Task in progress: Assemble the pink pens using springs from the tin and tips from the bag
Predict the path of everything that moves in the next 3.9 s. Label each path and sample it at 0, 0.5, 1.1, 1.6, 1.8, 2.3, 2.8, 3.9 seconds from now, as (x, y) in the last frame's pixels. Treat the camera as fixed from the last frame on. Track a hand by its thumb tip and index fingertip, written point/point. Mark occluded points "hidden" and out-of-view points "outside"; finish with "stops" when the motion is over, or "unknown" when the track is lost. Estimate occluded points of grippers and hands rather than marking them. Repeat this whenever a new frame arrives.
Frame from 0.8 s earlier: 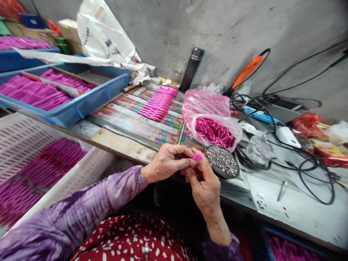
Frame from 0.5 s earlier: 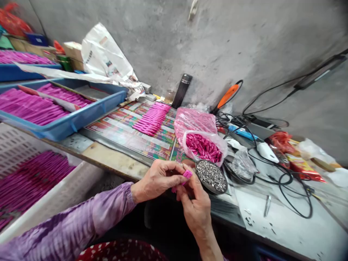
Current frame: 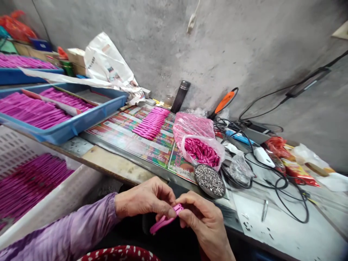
pink pen barrel: (166, 219) (175, 195) (167, 193) (165, 190) (165, 190) (164, 191) (166, 205) (163, 218)
shiny magenta pen tip: hidden hidden hidden hidden hidden (207, 159) (192, 201) (182, 215)
left hand: (181, 218)/(175, 216) (180, 200)/(179, 198) (171, 194)/(172, 196) (168, 190)/(171, 193) (168, 190)/(171, 193) (168, 191)/(171, 194) (170, 207)/(172, 208) (166, 219)/(168, 218)
right hand: (179, 208)/(175, 207) (181, 193)/(178, 192) (206, 165)/(203, 167) (202, 160)/(196, 161) (201, 160)/(197, 161) (204, 160)/(203, 159) (194, 203)/(194, 200) (183, 218)/(186, 214)

